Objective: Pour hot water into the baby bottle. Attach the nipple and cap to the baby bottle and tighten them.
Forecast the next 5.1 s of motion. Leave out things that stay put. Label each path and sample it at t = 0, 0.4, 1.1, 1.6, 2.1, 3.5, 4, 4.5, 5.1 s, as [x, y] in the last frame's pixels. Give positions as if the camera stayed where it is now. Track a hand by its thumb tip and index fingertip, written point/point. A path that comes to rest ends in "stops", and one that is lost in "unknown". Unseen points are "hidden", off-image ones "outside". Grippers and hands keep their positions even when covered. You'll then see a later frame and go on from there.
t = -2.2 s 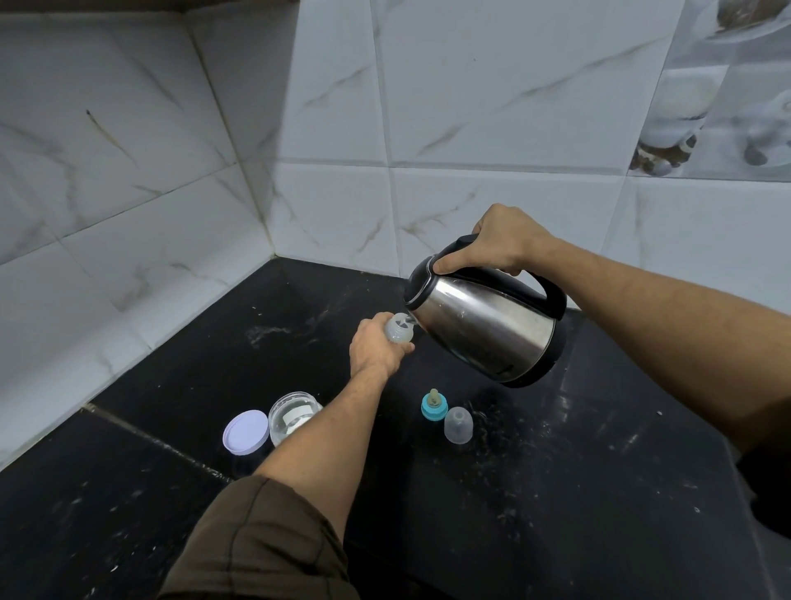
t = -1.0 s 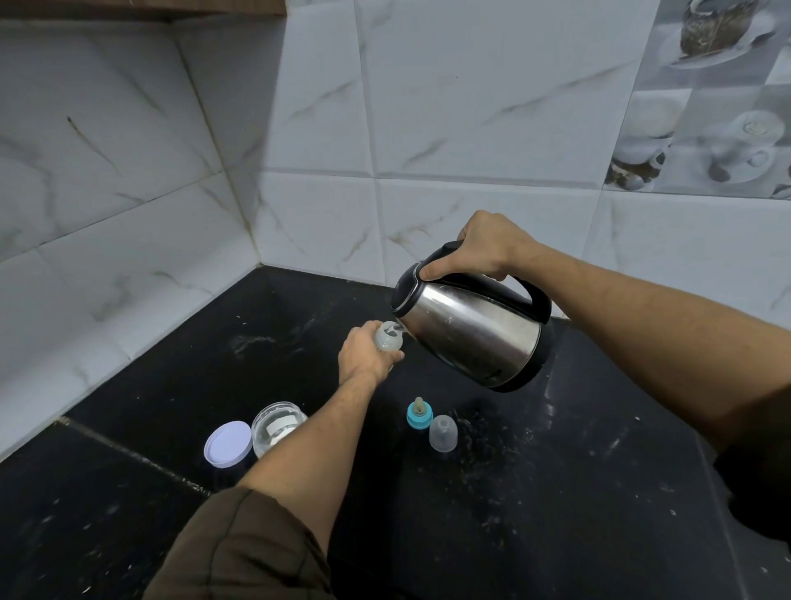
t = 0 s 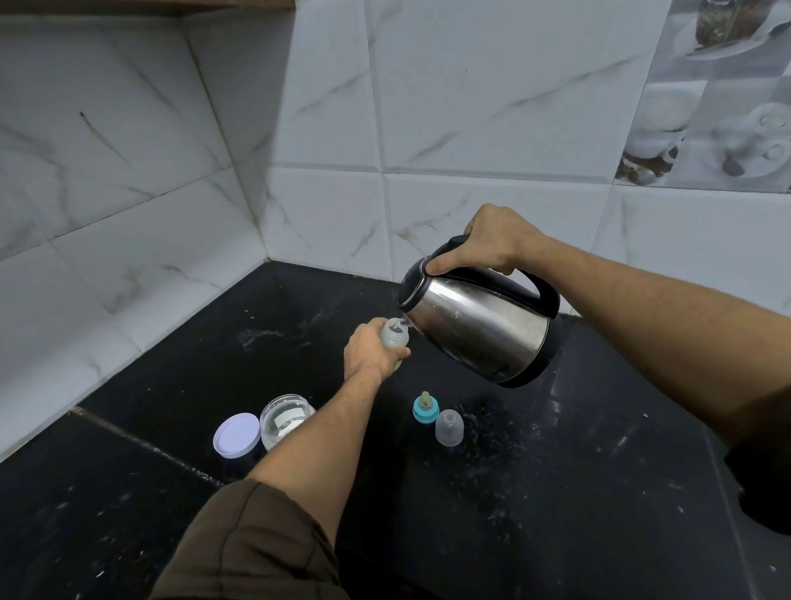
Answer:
steel electric kettle: [480, 317] [479, 317] [478, 317] [479, 317] [475, 320] [440, 324] [442, 328] [437, 323] [437, 323]
clear baby bottle: [394, 339] [393, 340] [393, 342] [394, 342] [389, 342] [368, 398] [373, 401] stops
left hand: [408, 350]/[387, 324] [407, 351]/[386, 325] [406, 353]/[385, 326] [408, 353]/[387, 327] [404, 346]/[384, 324] [382, 405]/[361, 383] [387, 408]/[367, 384] stops
right hand: [424, 272]/[481, 255] [423, 273]/[479, 257] [423, 274]/[478, 257] [422, 275]/[477, 259] [428, 270]/[488, 254] [452, 283]/[476, 303] [462, 289]/[480, 290] [421, 376]/[424, 367] [422, 407]/[422, 398]

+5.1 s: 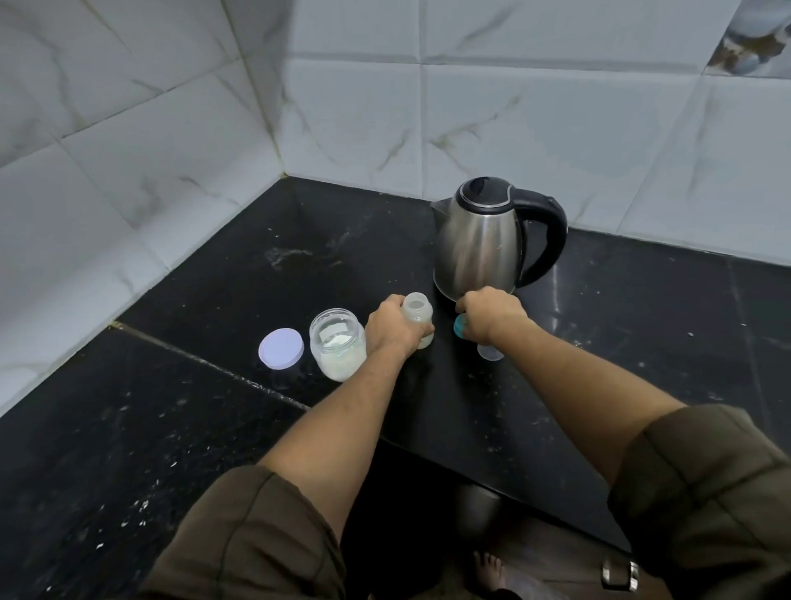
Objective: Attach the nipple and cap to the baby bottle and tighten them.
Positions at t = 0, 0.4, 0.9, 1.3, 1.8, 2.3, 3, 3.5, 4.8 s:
bottle nipple with turquoise ring: [462, 325] [460, 329] [421, 265] [413, 290] [410, 300] stops
right hand: [466, 323]/[464, 315] [464, 326]/[461, 316] [422, 279]/[421, 257] [415, 302]/[409, 276] [407, 310]/[418, 293] [393, 311]/[423, 289] [401, 311]/[423, 292] [399, 314]/[406, 278] [402, 308]/[405, 285]

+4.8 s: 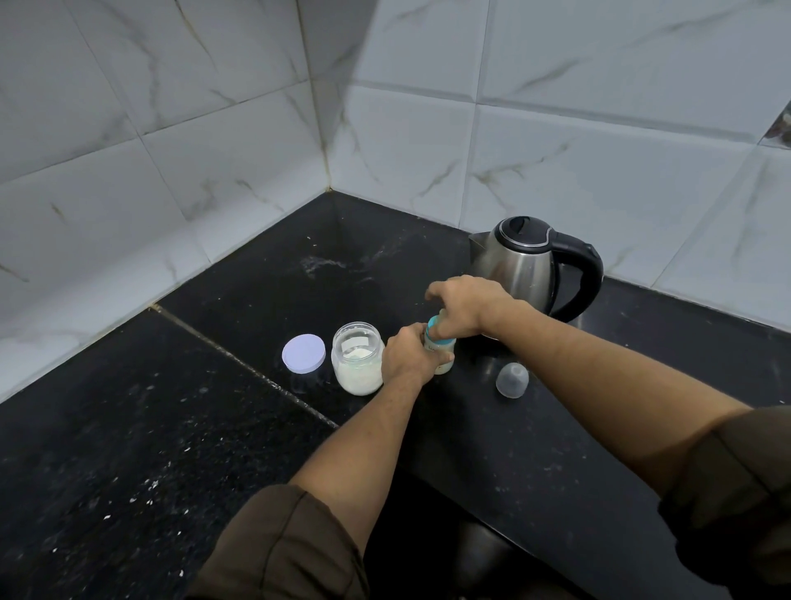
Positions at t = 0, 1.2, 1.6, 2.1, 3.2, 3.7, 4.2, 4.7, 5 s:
clear dome bottle cap: [512, 380] [512, 380] [512, 380] [512, 380] [512, 380] [501, 371] [454, 299] [443, 324] [443, 324]
right hand: [429, 332]/[435, 310] [441, 339]/[441, 314] [437, 336]/[451, 318] [435, 337]/[446, 318] [485, 364]/[498, 345] [504, 368]/[506, 354] [456, 294]/[448, 282] [445, 331]/[440, 305] [440, 334]/[439, 309]

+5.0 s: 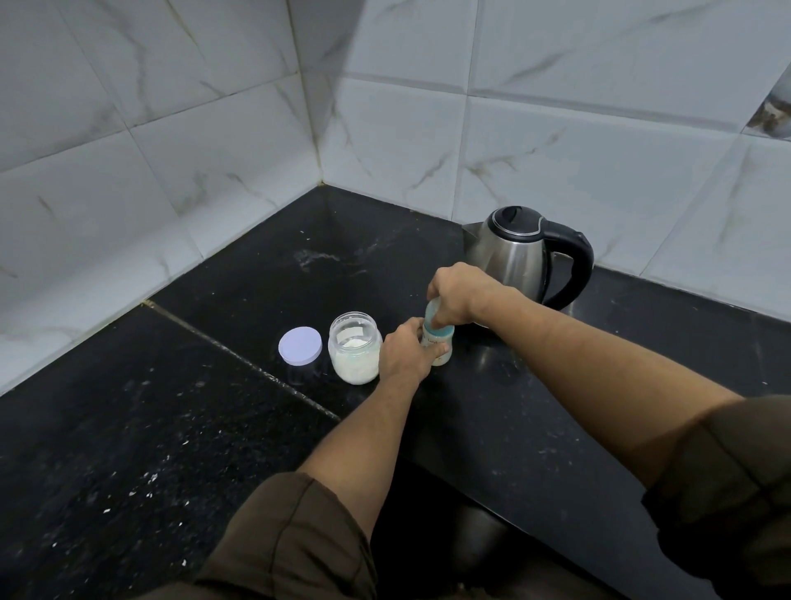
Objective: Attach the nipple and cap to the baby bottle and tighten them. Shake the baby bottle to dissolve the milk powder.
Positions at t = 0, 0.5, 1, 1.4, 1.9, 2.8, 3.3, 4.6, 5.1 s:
clear baby bottle: [439, 346] [439, 347] [437, 351] [435, 312] [439, 222] [405, 83] [423, 28] [426, 26] [418, 41]
bottle nipple with turquoise ring: [438, 324] [438, 326] [435, 331] [435, 287] [451, 180] outside outside outside outside
clear dome bottle cap: [438, 313] [437, 314] [435, 317] [435, 271] [458, 159] outside outside hidden outside
left hand: [445, 346]/[425, 325] [446, 345]/[424, 325] [444, 347]/[425, 331] [438, 311]/[423, 297] [425, 232]/[406, 204] [383, 219]/[367, 197] [391, 213]/[376, 191] [392, 201]/[380, 188] [396, 200]/[383, 184]
right hand: [434, 323]/[433, 298] [436, 323]/[437, 298] [432, 328]/[429, 298] [428, 313]/[438, 266] [418, 208]/[434, 196] outside/[406, 25] outside outside/[414, 18] outside

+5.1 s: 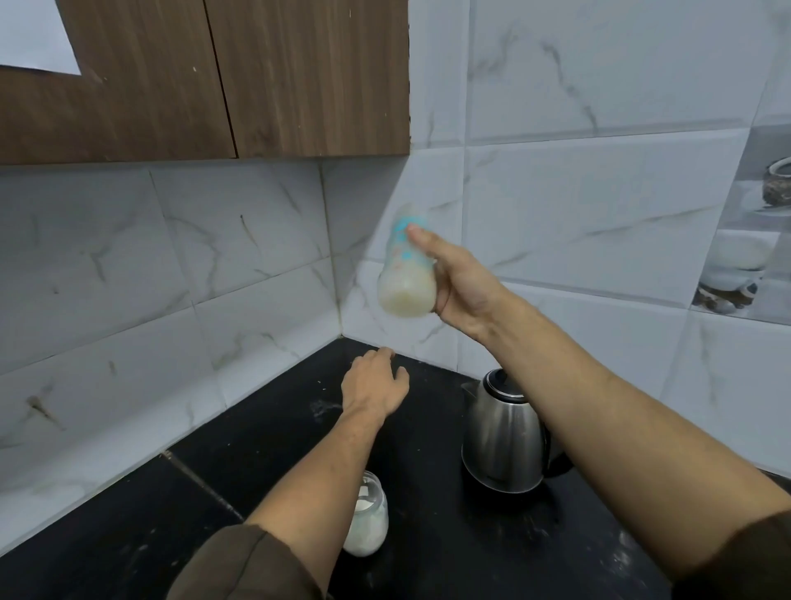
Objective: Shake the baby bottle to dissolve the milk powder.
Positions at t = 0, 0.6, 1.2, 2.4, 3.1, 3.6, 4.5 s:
clear baby bottle: [408, 277] [385, 269] [432, 236] [399, 251] [427, 236] [366, 299] [402, 258]
bottle nipple with turquoise ring: [409, 230] [404, 239] [479, 231] [443, 221] [475, 235] [380, 242] [420, 232]
clear dome bottle cap: [410, 215] [453, 225] [494, 234] [459, 216] [489, 236] [385, 224] [426, 222]
left hand: [399, 366]/[389, 352] [399, 369]/[387, 354] [395, 376]/[386, 362] [389, 380]/[380, 361] [389, 380]/[380, 362] [388, 380]/[379, 361] [393, 365]/[385, 351]
right hand: [408, 232]/[399, 249] [401, 231]/[390, 248] [447, 211]/[436, 226] [418, 219]/[412, 233] [435, 216]/[417, 233] [369, 254]/[365, 265] [411, 219]/[405, 242]

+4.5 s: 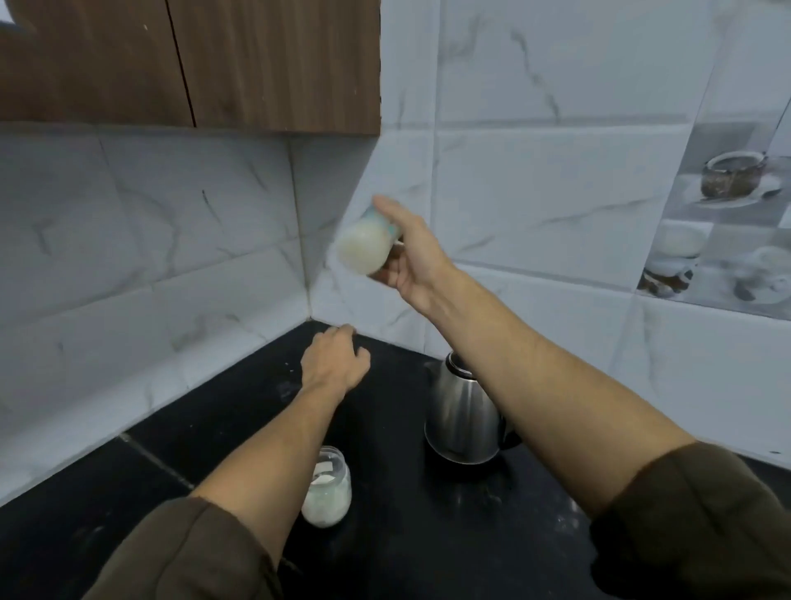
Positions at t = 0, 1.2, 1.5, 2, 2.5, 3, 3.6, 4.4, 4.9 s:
clear baby bottle: [367, 242] [348, 251] [356, 243] [378, 234] [361, 241] [390, 233] [356, 248] [360, 238] [346, 263]
bottle nipple with turquoise ring: [384, 218] [367, 205] [377, 209] [373, 209] [367, 210] [430, 209] [380, 197] [398, 196] [363, 205]
clear dome bottle cap: [391, 208] [372, 191] [384, 198] [397, 253] [420, 229] [443, 204] [388, 184] [407, 184] [369, 189]
left hand: [360, 350]/[352, 336] [351, 349]/[343, 336] [351, 351]/[342, 335] [346, 355]/[336, 337] [349, 354]/[340, 337] [343, 357]/[334, 339] stops
right hand: [375, 204]/[370, 227] [367, 201]/[358, 221] [375, 201]/[365, 221] [382, 214]/[370, 244] [370, 199]/[359, 223] [405, 202]/[417, 204] [362, 210]/[375, 194] [370, 203]/[382, 195] [350, 213]/[360, 201]

